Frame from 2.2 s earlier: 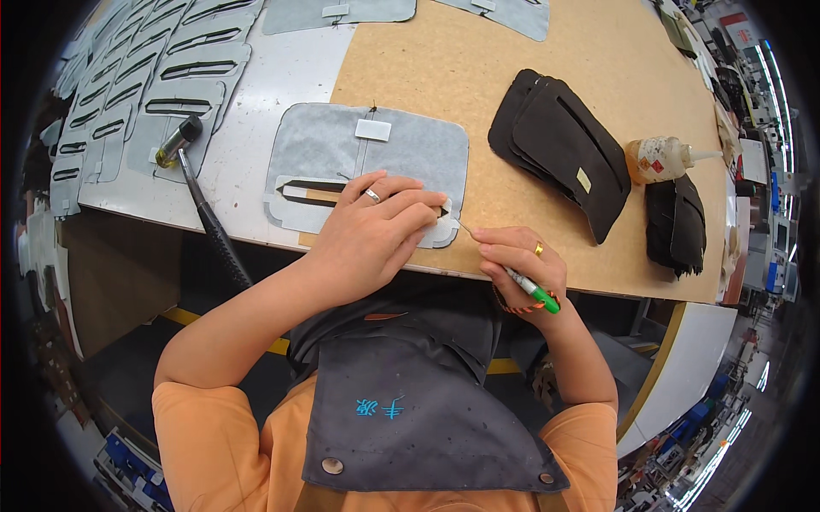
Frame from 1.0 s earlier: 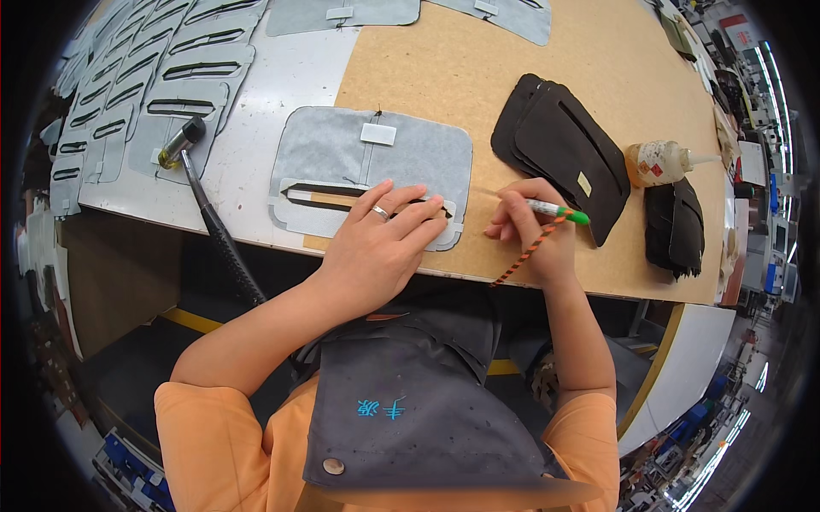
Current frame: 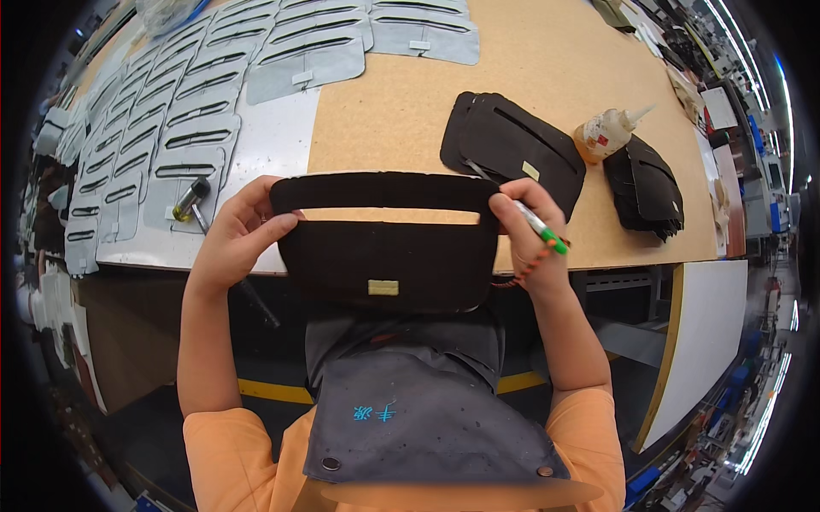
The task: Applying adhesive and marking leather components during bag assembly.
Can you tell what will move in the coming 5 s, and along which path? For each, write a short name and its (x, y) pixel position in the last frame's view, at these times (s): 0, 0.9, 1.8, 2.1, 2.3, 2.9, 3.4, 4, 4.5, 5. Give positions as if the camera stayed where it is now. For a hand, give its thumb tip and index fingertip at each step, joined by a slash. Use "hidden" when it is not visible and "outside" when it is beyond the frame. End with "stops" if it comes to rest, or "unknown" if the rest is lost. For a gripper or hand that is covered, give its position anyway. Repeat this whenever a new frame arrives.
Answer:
green-capped awl with braided cord: (528, 215) (501, 215) (622, 222) (580, 234) (538, 224) (483, 208) (479, 290) (494, 274) (482, 274) (496, 232)
slotted black leather panel with grey backing: (384, 242) (387, 219) (520, 150) stops
slotted black leather panel with grey backing: (306, 68) (306, 68) (298, 61) (366, 106) (351, 247) (361, 262) stops
left hand: (296, 223)/(302, 192) (304, 182)/(308, 151) (315, 80)/(324, 74) (330, 146)/(362, 126) (364, 299)/(387, 288) (398, 275)/(419, 254) (407, 275)/(420, 254) (401, 268)/(422, 251) stops
right hand: (485, 204)/(484, 206) (481, 199)/(481, 197) (614, 200)/(612, 180) (566, 216)/(566, 190) (506, 211)/(501, 193) (456, 207)/(448, 222) (444, 280)/(453, 274) (458, 268)/(460, 260) (444, 266)/(449, 257) (464, 232)/(459, 232)

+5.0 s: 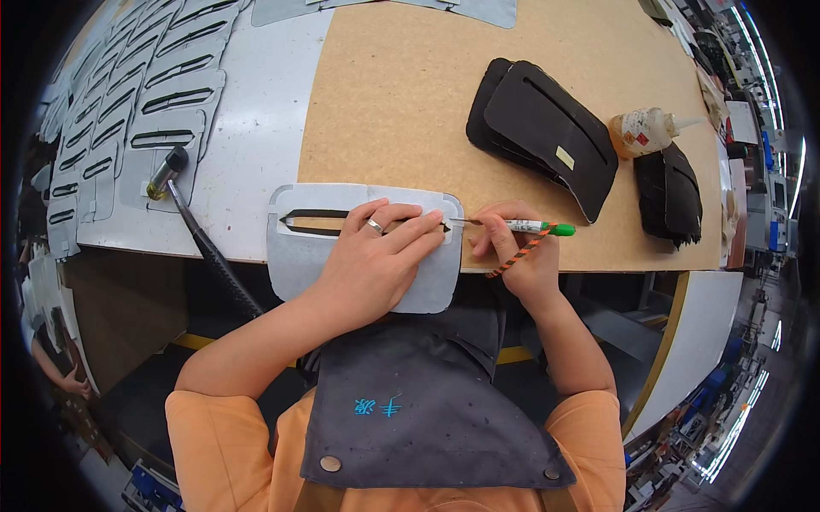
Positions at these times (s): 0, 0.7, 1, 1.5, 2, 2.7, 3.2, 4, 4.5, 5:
green-capped awl with braided cord: (520, 225) (536, 235) (562, 245) (521, 229) (489, 185) (501, 287) (500, 268) (498, 236) (488, 265) (452, 295)
slotted black leather panel with grey backing: (365, 247) (363, 247) (400, 215) (347, 178) (349, 178) (347, 177) (347, 177) (350, 177) (349, 177) (368, 207)
left hand: (405, 258)/(437, 234) (391, 227)/(406, 181) (364, 189)/(362, 162) (345, 267)/(341, 269) (388, 250)/(408, 229) (390, 238)/(407, 224) (389, 245)/(404, 234) (388, 245)/(412, 222) (376, 230)/(403, 180) (335, 234)/(345, 206)
right hand: (485, 221)/(478, 219) (499, 225)/(494, 221) (531, 228)/(525, 221) (484, 217)/(479, 211) (455, 183)/(442, 199) (451, 268)/(456, 256) (454, 254)/(456, 244) (459, 225)/(454, 217) (449, 244)/(454, 227) (439, 274)/(441, 262)

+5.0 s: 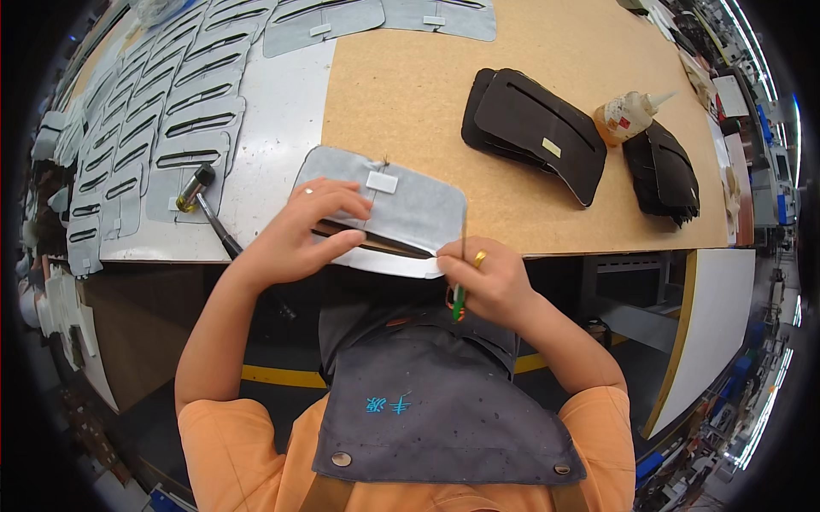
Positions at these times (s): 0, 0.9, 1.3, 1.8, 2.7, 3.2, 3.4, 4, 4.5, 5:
green-capped awl with braided cord: (460, 284) (513, 203) (521, 212) (637, 179) (576, 228) (492, 170) (485, 169) (491, 269) (499, 246) (481, 243)
slotted black leather panel with grey backing: (378, 212) (389, 204) (397, 197) (539, 134) stops
slotted black leather panel with grey backing: (438, 18) (438, 18) (438, 18) (438, 18) (390, 118) (358, 220) stops
left hand: (350, 237)/(357, 212) (304, 168)/(304, 175) (302, 163)/(303, 169) (394, 56)/(397, 47) (336, 162)/(364, 147) (398, 239)/(421, 215) (399, 240)/(423, 217) (404, 235)/(422, 218) (401, 233)/(422, 216) (401, 236)/(429, 210)
right hand: (447, 267)/(446, 254) (488, 175)/(480, 189) (498, 185)/(495, 183) (636, 155)/(637, 147) (556, 204)/(556, 169) (458, 177)/(449, 189) (453, 178)/(447, 190) (462, 256)/(454, 242) (466, 234)/(463, 225) (450, 228)/(448, 217)

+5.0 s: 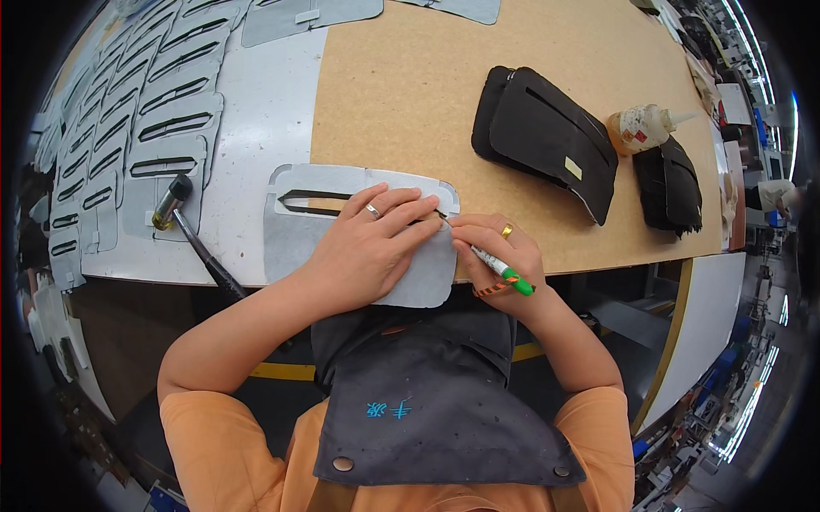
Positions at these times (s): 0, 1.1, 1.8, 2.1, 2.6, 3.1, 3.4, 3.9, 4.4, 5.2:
green-capped awl with braided cord: (492, 262) (516, 221) (504, 205) (487, 181) (486, 289) (489, 266) (479, 269) (508, 226) (525, 234) (533, 216)
slotted black leather panel with grey backing: (361, 236) (368, 239) (355, 184) (354, 186) (353, 185) (354, 183) (354, 184) (354, 184) (354, 183) (387, 216)
left hand: (405, 249)/(436, 222) (362, 196)/(365, 164) (368, 279)/(371, 278) (401, 249)/(414, 231) (396, 249)/(416, 232) (396, 247)/(417, 228) (400, 250)/(418, 227) (397, 254)/(419, 226) (394, 254)/(425, 202) (284, 185)/(287, 150)
right hand: (459, 243)/(458, 233) (475, 219)/(472, 213) (462, 209)/(455, 209) (450, 193)/(445, 200) (450, 264)/(454, 256) (449, 248)/(452, 237) (444, 247)/(446, 237) (466, 219)/(460, 213) (466, 227)/(472, 212) (500, 189)/(498, 199)

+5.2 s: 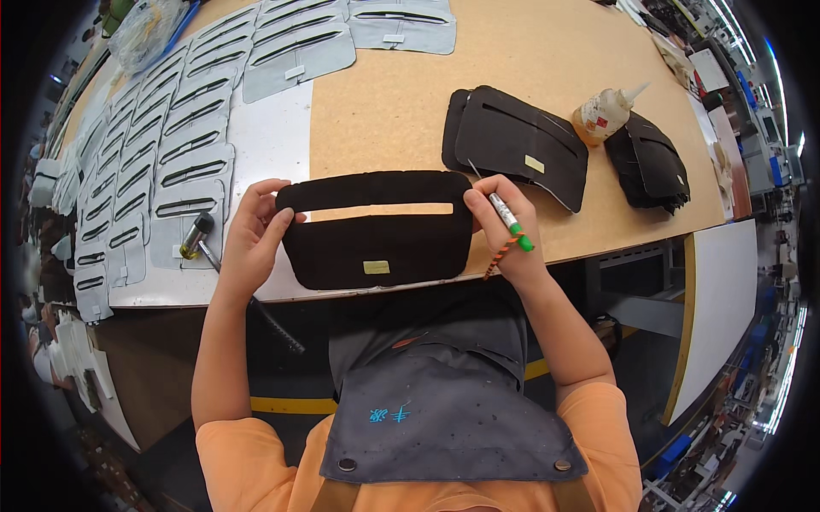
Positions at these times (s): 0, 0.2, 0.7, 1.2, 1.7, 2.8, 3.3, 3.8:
green-capped awl with braided cord: (502, 211) (494, 206) (524, 210) (626, 175) (542, 256) (585, 186) (624, 174) (634, 167)
slotted black leather panel with grey backing: (377, 230) (378, 224) (398, 206) (529, 144) (529, 144) (518, 151) (530, 143) (532, 131)
left hand: (289, 214)/(289, 185) (291, 202)/(291, 173) (296, 189)/(293, 157) (318, 79)/(320, 63) (300, 73)/(306, 68) (478, 89)/(472, 85) (458, 85)/(462, 65) (436, 95)/(438, 61)
right hand: (468, 193)/(469, 203) (463, 187)/(465, 195) (497, 180)/(499, 172) (619, 150)/(617, 147) (525, 228)/(529, 216) (573, 172)/(584, 165) (606, 145)/(613, 138) (616, 133)/(618, 126)

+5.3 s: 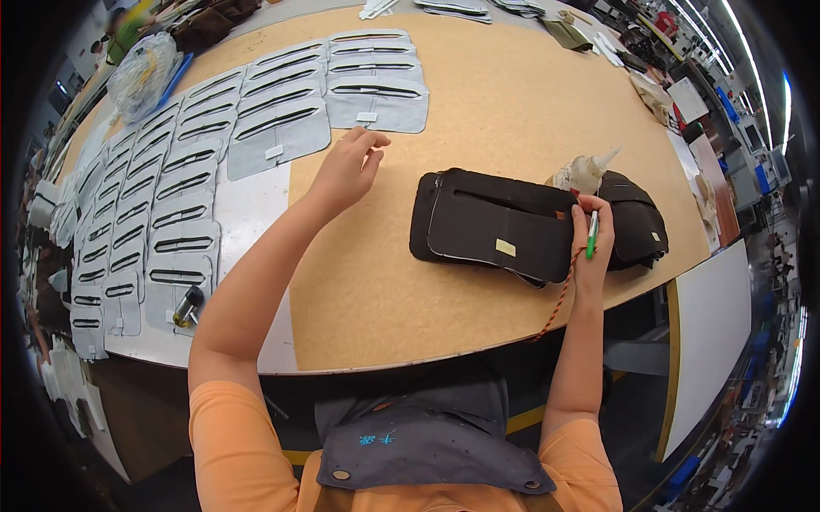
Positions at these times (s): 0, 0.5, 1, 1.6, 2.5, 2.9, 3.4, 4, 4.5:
green-capped awl with braided cord: (593, 228) (603, 249) (601, 249) (587, 245) (576, 287) (443, 261) (428, 249) (462, 316) (459, 307)
slotted black leather panel with grey backing: (502, 227) (506, 232) (503, 232) (494, 226) (487, 217) stops
slotted black leather panel with grey backing: (377, 106) (377, 106) (377, 106) (377, 106) (335, 238) (331, 321) stops
left hand: (379, 151)/(385, 144) (447, 181)/(451, 171) (457, 181)/(447, 176) (419, 150)/(415, 130) (326, 264)/(343, 238) (368, 326)/(374, 301) (369, 327)/(378, 308) (373, 314)/(377, 304) (369, 320)/(379, 305)
right hand: (578, 204)/(580, 202) (586, 219)/(590, 217) (583, 221)/(587, 217) (573, 221)/(576, 216) (552, 265)/(548, 245) (413, 265)/(407, 272) (401, 264)/(403, 276) (423, 323)/(420, 314) (421, 310)/(421, 304)

